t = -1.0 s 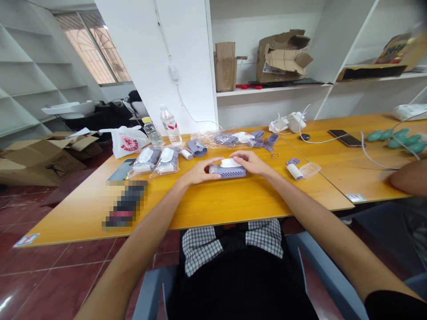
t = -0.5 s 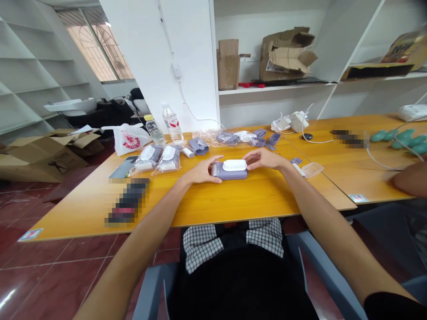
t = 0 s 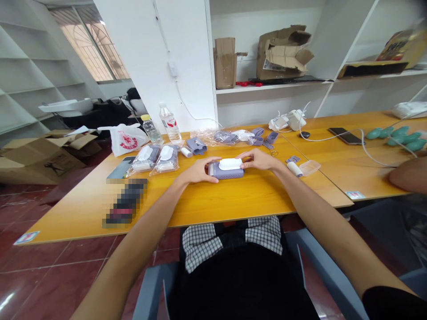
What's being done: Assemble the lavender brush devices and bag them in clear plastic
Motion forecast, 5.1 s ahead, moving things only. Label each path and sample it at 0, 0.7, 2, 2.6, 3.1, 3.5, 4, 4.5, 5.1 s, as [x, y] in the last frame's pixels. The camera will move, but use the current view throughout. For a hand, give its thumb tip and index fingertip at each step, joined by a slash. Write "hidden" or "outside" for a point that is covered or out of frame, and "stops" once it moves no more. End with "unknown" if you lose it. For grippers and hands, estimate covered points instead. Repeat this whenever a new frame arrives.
left hand: [219, 182]/[221, 159] [218, 181]/[220, 159] [225, 183]/[225, 159] [226, 179]/[226, 160] [225, 181]/[226, 162] [225, 180]/[227, 162] [225, 179]/[226, 161] [225, 182]/[227, 159] [226, 187]/[228, 160]
right hand: [240, 169]/[234, 163] [235, 167]/[228, 158] [229, 166]/[225, 165] [230, 162]/[228, 160] [233, 165]/[231, 159] [233, 166]/[231, 162] [233, 167]/[230, 162] [232, 167]/[229, 163] [232, 170]/[233, 166]

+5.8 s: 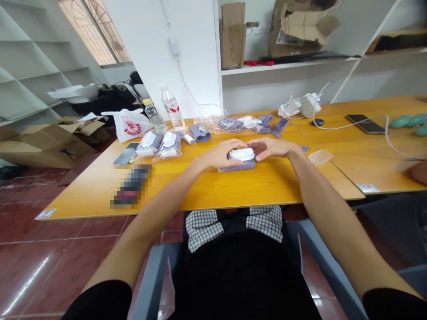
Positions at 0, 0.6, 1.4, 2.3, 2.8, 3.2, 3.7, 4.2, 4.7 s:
left hand: [244, 164]/[250, 149] [246, 162]/[253, 156] [238, 164]/[247, 153] [235, 164]/[240, 152] [235, 165]/[245, 152] [246, 156]/[249, 160] [242, 155]/[245, 158] [231, 165]/[233, 147] [232, 164]/[232, 150]
right hand: [252, 160]/[242, 150] [246, 173]/[246, 160] [245, 173]/[243, 157] [246, 173]/[243, 156] [246, 173]/[241, 156] [246, 175]/[243, 161] [247, 175]/[242, 160] [249, 166]/[245, 146] [249, 166]/[246, 150]

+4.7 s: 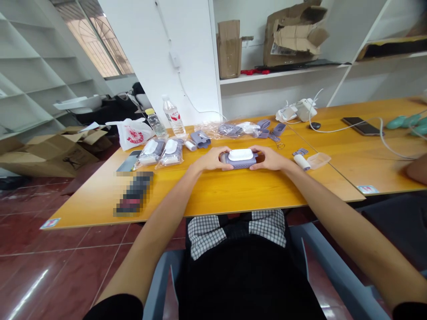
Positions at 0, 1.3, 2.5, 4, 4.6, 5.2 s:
left hand: [233, 169]/[232, 155] [240, 157]/[239, 152] [220, 156]/[222, 148] [223, 156]/[223, 149] [222, 156]/[222, 149] [222, 154]/[225, 148]
right hand: [249, 170]/[245, 154] [245, 158]/[243, 154] [258, 155]/[256, 147] stops

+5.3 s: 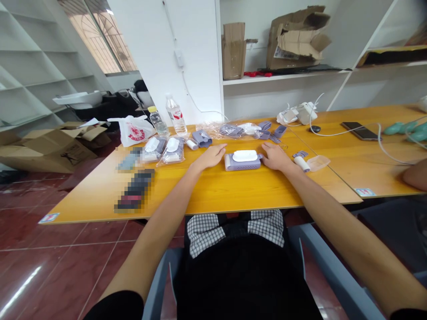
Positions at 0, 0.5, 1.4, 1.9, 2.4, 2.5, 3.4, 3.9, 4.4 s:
lavender brush device with white oval top: [243, 160] [241, 159] [231, 153] stops
small lavender part with long metal spring: [278, 135] [278, 135] [261, 161] [250, 180] [248, 182] stops
left hand: [225, 149]/[229, 145] [229, 170]/[235, 144] [239, 177]/[245, 168] [248, 193]/[251, 183] [241, 185]/[244, 180] stops
right hand: [260, 154]/[260, 147] [268, 148]/[273, 140] [259, 167]/[263, 170] [255, 178]/[254, 177] [252, 178]/[249, 164] [251, 179]/[250, 165] [248, 176]/[260, 169] [246, 178]/[260, 171] [245, 179]/[249, 172]

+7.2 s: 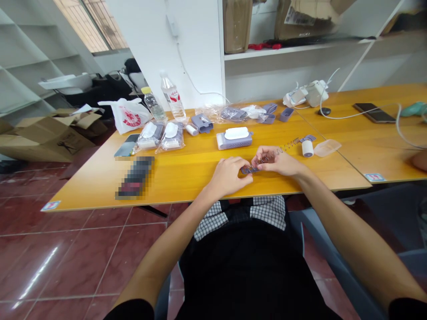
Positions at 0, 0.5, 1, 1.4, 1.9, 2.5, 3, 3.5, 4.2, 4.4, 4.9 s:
right hand: [255, 170]/[261, 162] [255, 172]/[264, 164] [252, 173]/[250, 166] [250, 169]/[249, 164] [251, 169]/[250, 164] [252, 171]/[247, 167] [252, 172]/[245, 169] [252, 171]/[245, 168] [250, 169]/[246, 167] [250, 168]/[247, 166] [245, 166]/[251, 164]

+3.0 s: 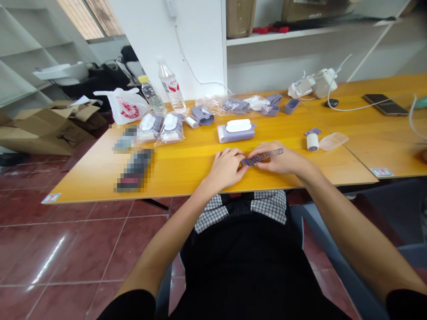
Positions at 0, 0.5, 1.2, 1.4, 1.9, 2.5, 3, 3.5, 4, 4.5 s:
right hand: [254, 166]/[247, 163] [253, 165]/[247, 161] [252, 162]/[247, 161] [251, 162]/[249, 160] [247, 160]/[253, 158] [253, 164]/[252, 159] stops

